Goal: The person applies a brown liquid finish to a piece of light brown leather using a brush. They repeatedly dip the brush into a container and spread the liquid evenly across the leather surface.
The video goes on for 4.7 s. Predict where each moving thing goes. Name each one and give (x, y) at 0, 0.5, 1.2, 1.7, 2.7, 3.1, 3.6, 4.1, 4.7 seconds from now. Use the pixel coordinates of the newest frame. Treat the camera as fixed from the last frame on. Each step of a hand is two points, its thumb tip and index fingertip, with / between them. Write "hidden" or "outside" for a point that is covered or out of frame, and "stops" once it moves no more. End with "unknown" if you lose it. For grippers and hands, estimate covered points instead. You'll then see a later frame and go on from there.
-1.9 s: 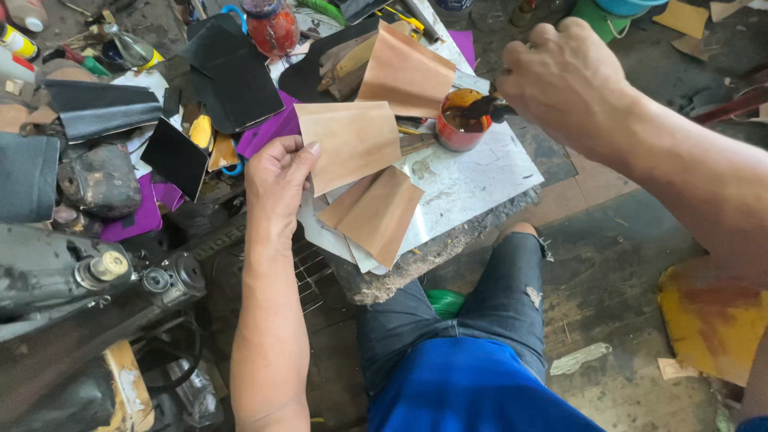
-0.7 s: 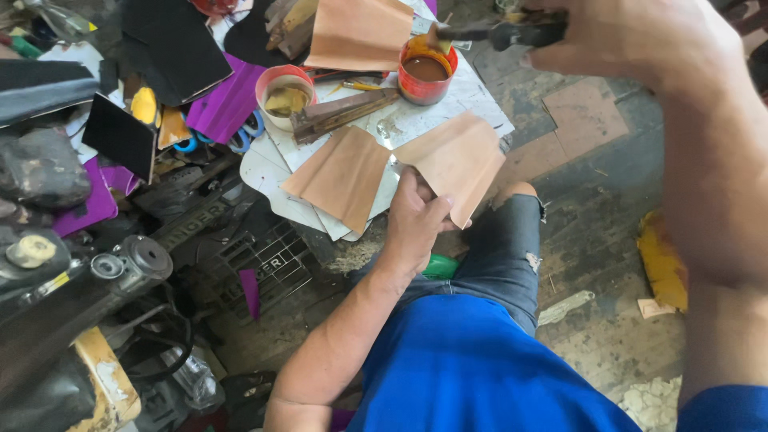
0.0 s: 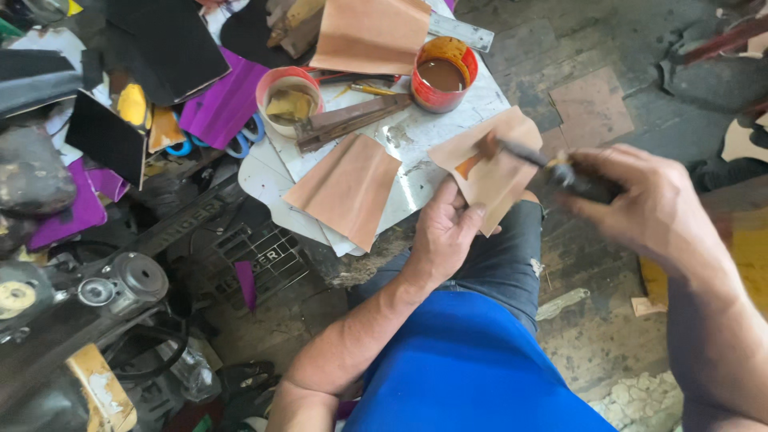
light brown leather piece: (490, 163) (489, 166) (466, 164) (462, 162) (468, 161) (466, 163) (466, 161) stops
black-handled pliers gripping a small sponge: (557, 172) (550, 187) (569, 138) (472, 62) (509, 178) (506, 167) (534, 175) (532, 187) (512, 198)
left hand: (487, 206)/(480, 164) (484, 206)/(478, 165) (461, 203)/(454, 170) (463, 210)/(455, 161) (464, 207)/(455, 155) (464, 206)/(453, 156) (464, 205)/(452, 156) (466, 209)/(444, 152) (470, 207)/(450, 155)
right hand: (562, 206)/(569, 158) (555, 217)/(564, 170) (567, 165)/(591, 126) (526, 53)/(526, 54) (515, 203)/(522, 158) (505, 194)/(516, 150) (535, 198)/(547, 158) (532, 213)/(544, 172) (515, 217)/(526, 180)

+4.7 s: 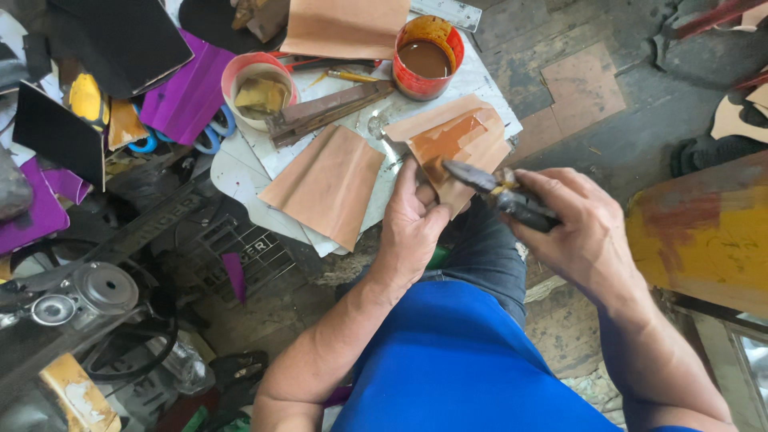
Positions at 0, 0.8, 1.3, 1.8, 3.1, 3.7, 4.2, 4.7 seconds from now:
light brown leather piece: (454, 148) (449, 147) (455, 146) (457, 146) (469, 162) (477, 164) (471, 158) (478, 171)
black-handled pliers gripping a small sponge: (502, 192) (536, 170) (509, 179) (515, 171) (548, 114) (557, 150) (520, 183) (538, 161)
left hand: (458, 201)/(437, 146) (455, 205)/(430, 151) (455, 207)/(435, 149) (450, 211)/(426, 153) (451, 217)/(442, 170) (460, 217)/(454, 175) (447, 219)/(439, 163) (454, 222)/(448, 174)
right hand: (505, 212)/(517, 172) (535, 198)/(553, 153) (510, 201)/(527, 158) (516, 194)/(535, 155) (560, 148)/(554, 86) (568, 184)/(569, 127) (532, 211)/(540, 156) (547, 188)/(554, 134)

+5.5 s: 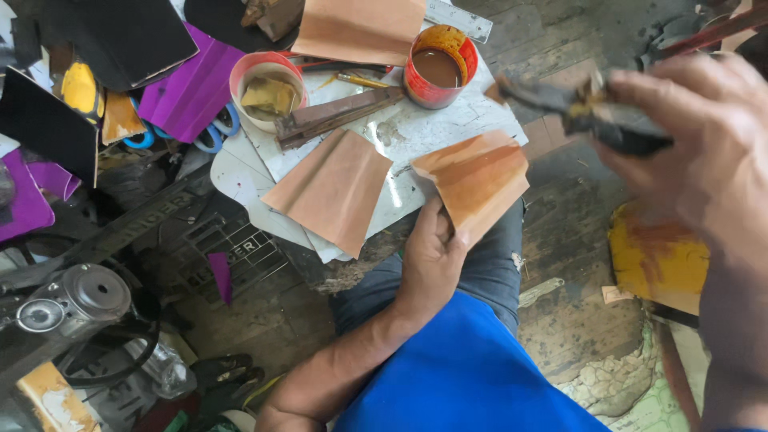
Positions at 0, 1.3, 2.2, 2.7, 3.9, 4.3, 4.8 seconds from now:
light brown leather piece: (474, 181) (493, 194) (483, 185) (488, 184) (490, 190) (490, 193) (484, 189)
black-handled pliers gripping a small sponge: (581, 108) (544, 155) (588, 154) (567, 169) (560, 160) (561, 162) (569, 174)
left hand: (464, 232)/(453, 188) (480, 231)/(488, 198) (471, 224)/(480, 193) (477, 221)/(487, 197) (471, 225)/(486, 196) stops
right hand: (589, 132)/(603, 79) (563, 180)/(559, 123) (601, 183)/(606, 128) (590, 192)/(596, 137) (581, 185)/(582, 126) (574, 189)/(585, 130) (576, 214)/(590, 154)

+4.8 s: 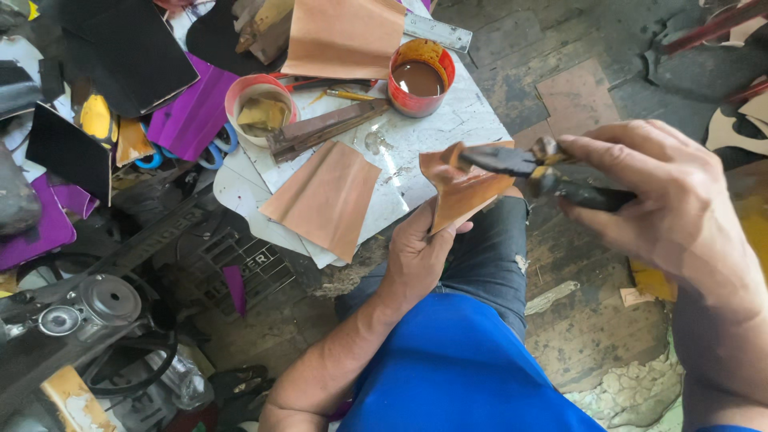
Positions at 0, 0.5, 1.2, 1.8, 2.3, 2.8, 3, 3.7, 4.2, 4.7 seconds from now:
light brown leather piece: (467, 188) (461, 182) (454, 183) (444, 179) (447, 176) (456, 183) (455, 180) (453, 180) (455, 182) (460, 182)
black-handled pliers gripping a small sponge: (541, 168) (538, 176) (507, 171) (491, 51) (503, 44) (479, 140) (529, 142) (573, 138) (517, 164) (535, 166)
left hand: (454, 221)/(466, 197) (457, 219)/(465, 198) (453, 220)/(460, 199) (444, 218)/(450, 199) (442, 216)/(450, 194) (446, 216)/(454, 193) (448, 219)/(452, 190) (449, 221)/(450, 190) (447, 222)/(457, 195) (448, 222)/(458, 196)
right hand: (551, 206)/(558, 148) (547, 206)/(553, 153) (518, 199)/(527, 142) (526, 48)/(517, 24) (534, 58)/(512, 15) (496, 171)/(493, 112) (542, 171)/(539, 115) (582, 164)/(587, 114) (543, 188)/(533, 130) (553, 195)/(553, 137)

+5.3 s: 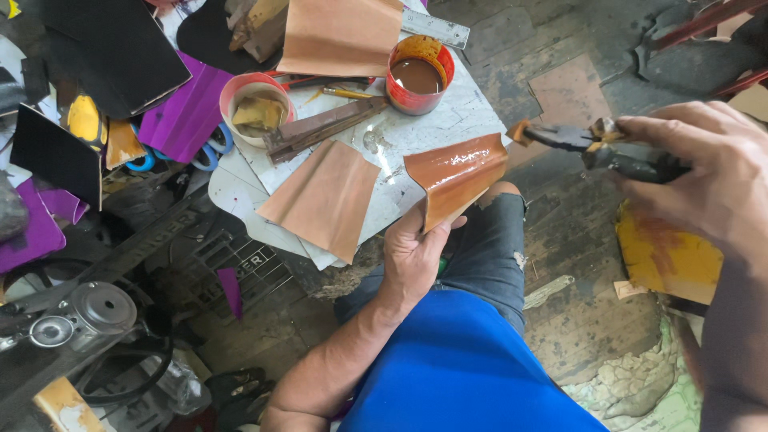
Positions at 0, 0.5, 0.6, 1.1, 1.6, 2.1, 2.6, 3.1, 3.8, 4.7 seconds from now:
light brown leather piece: (456, 178) (455, 179) (453, 177) (451, 181) (444, 176) (451, 175) (447, 175) (450, 178) (446, 177) (431, 173)
black-handled pliers gripping a small sponge: (598, 144) (532, 183) (558, 168) (556, 181) (581, 166) (518, 200) (542, 197) (507, 214) (524, 221) (472, 58)
left hand: (455, 219)/(457, 194) (447, 219)/(453, 195) (447, 218)/(453, 196) (448, 220)/(454, 198) (446, 218)/(450, 197) (459, 221)/(458, 188) (453, 223)/(451, 190) (460, 222)/(458, 192) (465, 232)/(450, 183) (458, 235)/(430, 176)
right hand: (607, 178)/(616, 123) (548, 216)/(543, 158) (567, 207)/(568, 152) (561, 217)/(567, 163) (583, 207)/(595, 157) (518, 226)/(534, 178) (532, 225)/(557, 180) (514, 243)/(526, 199) (516, 247)/(541, 201) (521, 81)/(503, 40)

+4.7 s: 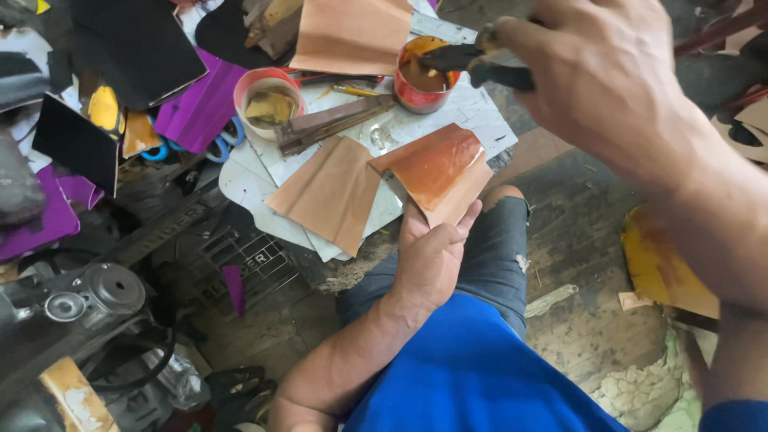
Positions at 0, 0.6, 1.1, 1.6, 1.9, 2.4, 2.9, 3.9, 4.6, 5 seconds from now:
black-handled pliers gripping a small sponge: (481, 58) (544, 129) (524, 192) (498, 197) (506, 187) (469, 189) (502, 200) (522, 181) (554, 149) (568, 177)
left hand: (463, 231)/(437, 173) (462, 229)/(451, 194) (457, 230)/(460, 209) (461, 235)/(466, 212) stops
right hand: (529, 81)/(511, 41) (548, 159)/(559, 101) (531, 217)/(539, 176) (509, 221)/(514, 176) (508, 211)/(521, 167) (476, 208)/(489, 167) (503, 227)/(514, 185) (530, 205)/(547, 161) (558, 175)/(576, 135) (569, 209)/(588, 166)

